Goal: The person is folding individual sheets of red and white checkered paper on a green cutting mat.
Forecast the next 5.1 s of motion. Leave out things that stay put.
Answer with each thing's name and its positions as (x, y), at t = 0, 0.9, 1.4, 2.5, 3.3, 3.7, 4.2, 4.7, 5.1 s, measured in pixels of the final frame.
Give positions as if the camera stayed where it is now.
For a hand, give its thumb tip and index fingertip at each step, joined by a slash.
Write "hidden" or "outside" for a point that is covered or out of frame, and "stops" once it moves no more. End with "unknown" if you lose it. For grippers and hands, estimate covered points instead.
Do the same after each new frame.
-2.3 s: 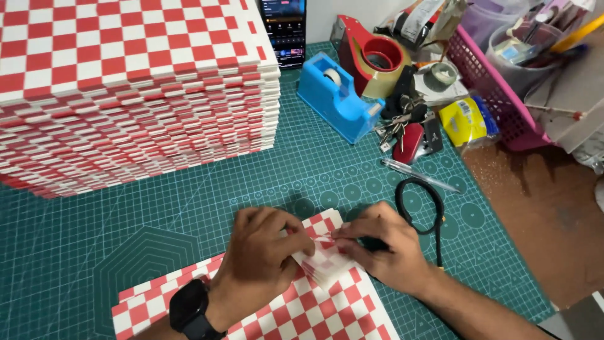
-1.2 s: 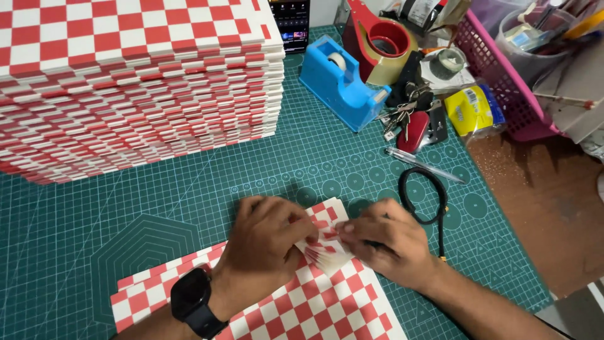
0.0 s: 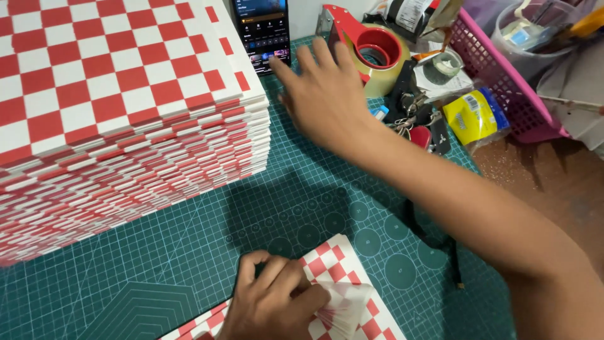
bundle of red and white checkered sheets: (330, 326) (326, 338) (327, 328) outside outside outside outside outside outside
left hand: (327, 302)/(309, 308) (306, 298)/(317, 302) (306, 293)/(307, 308) (299, 292)/(312, 302) (304, 291)/(317, 300) (311, 286)/(317, 290) (291, 293)/(318, 282) (301, 296)/(321, 292) (303, 305)/(323, 308)
right hand: (282, 95)/(275, 55) (269, 80)/(266, 43) (262, 76)/(261, 39) (351, 262)/(346, 240) (373, 279)/(377, 274) (353, 264)/(352, 240) (351, 257)/(349, 229) (362, 298)/(360, 289) outside/(372, 257)

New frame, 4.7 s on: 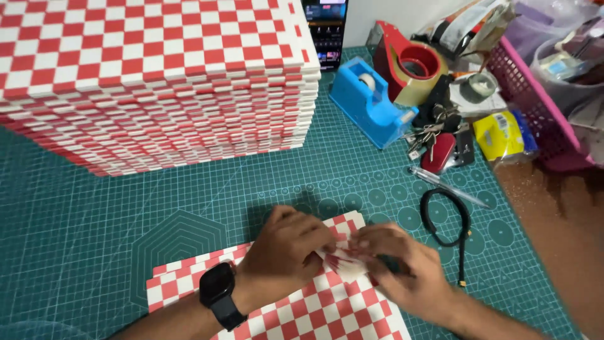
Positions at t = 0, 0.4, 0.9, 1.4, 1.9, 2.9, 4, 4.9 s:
bundle of red and white checkered sheets: (288, 310) (289, 306) (314, 312) (291, 324) outside outside (62, 311) (62, 311)
thin stack of red and white checkered sheets: hidden hidden hidden (298, 322) (298, 322) (298, 322) (293, 333) (306, 323)
left hand: (311, 253)/(329, 252) (312, 258)/(329, 261) (324, 293)/(342, 255) (266, 336)/(290, 323) unknown
right hand: (364, 259)/(363, 247) (358, 298)/(378, 219) (371, 296)/(354, 299) (417, 290)/(353, 278) (358, 284)/(345, 269) (359, 285)/(348, 268) (355, 255)/(362, 229) (360, 250)/(370, 222)

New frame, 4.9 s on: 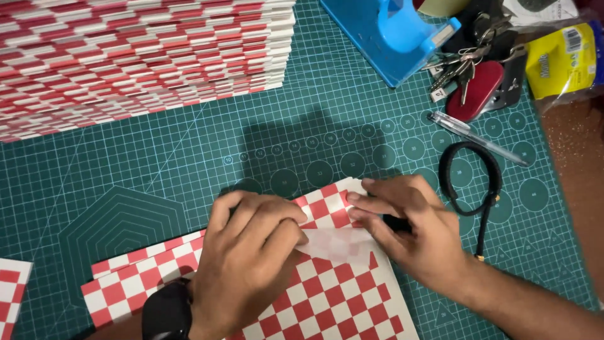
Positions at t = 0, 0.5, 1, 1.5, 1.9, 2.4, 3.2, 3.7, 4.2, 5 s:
left hand: (284, 219)/(294, 244) (285, 214)/(301, 239) (289, 214)/(303, 243) (307, 229)/(302, 228) (292, 215)/(301, 240) (295, 223)/(302, 234) (306, 232)/(292, 212) (308, 241)/(306, 232) (286, 221)/(300, 245) (297, 229)/(306, 236)
right hand: (356, 223)/(371, 190) (354, 216)/(370, 183) (355, 217)/(370, 181) (356, 214)/(371, 179) (358, 212)/(369, 175) (358, 216)/(371, 180) (351, 219)/(366, 183) (362, 223)/(373, 197) (374, 210)/(379, 188) (354, 215)/(368, 176)

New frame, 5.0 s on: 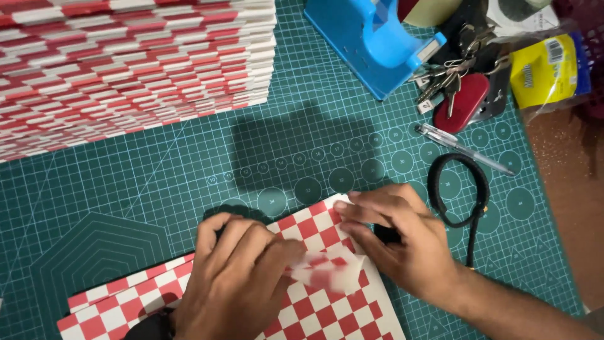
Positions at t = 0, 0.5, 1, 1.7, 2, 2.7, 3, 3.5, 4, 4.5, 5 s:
left hand: (286, 249)/(295, 258) (297, 249)/(297, 255) (278, 245)/(297, 257) (287, 251)/(294, 253) (285, 258)/(290, 256) (269, 246)/(291, 257) (298, 256)/(300, 254) (295, 246)/(291, 255) (271, 250)/(288, 257) (279, 247)/(289, 249) (294, 247)/(295, 254)
right hand: (344, 231)/(357, 194) (343, 230)/(361, 196) (343, 229)/(358, 195) (355, 240)/(372, 205) (341, 234)/(356, 197) (348, 226)/(360, 187) (357, 238)/(365, 220) (367, 231)/(371, 211) (353, 225)/(361, 191) (344, 231)/(351, 195) (346, 226)/(351, 200)

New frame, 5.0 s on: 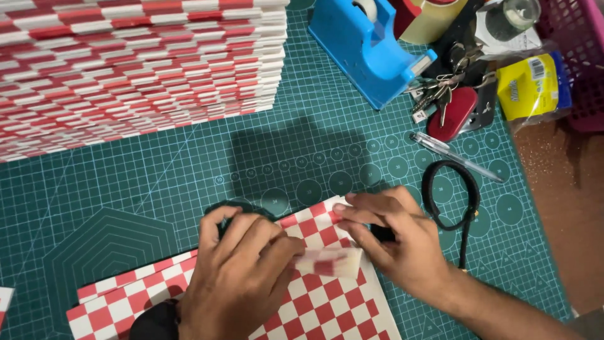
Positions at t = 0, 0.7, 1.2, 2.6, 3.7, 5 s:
left hand: (296, 244)/(298, 250) (288, 243)/(290, 253) (285, 247)/(289, 254) (286, 245)/(295, 243) (289, 245)/(294, 249) (283, 247)/(297, 257)
right hand: (346, 226)/(351, 201) (352, 229)/(357, 205) (353, 224)/(359, 196) (339, 231)/(358, 191) (351, 227)/(357, 198) (343, 230)/(345, 213)

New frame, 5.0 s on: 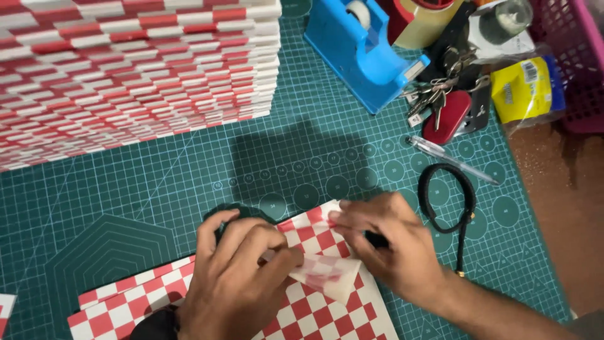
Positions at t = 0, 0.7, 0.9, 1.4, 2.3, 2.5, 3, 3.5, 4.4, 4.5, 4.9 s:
left hand: (281, 251)/(294, 261) (289, 261)/(299, 254) (278, 243)/(293, 253) (273, 249)/(289, 257) (288, 251)/(291, 257) (288, 250)/(294, 260) (300, 264)/(294, 256) (289, 253)/(294, 258) (279, 254)/(293, 252) (287, 246)/(291, 257) (274, 253)/(291, 256)
right hand: (340, 234)/(342, 217) (340, 246)/(350, 213) (349, 230)/(352, 200) (345, 233)/(353, 199) (355, 230)/(347, 212) (345, 231)/(336, 211) (343, 234)/(338, 218) (343, 239)/(342, 224) (345, 240)/(345, 222) (355, 234)/(357, 217) (347, 238)/(348, 222)

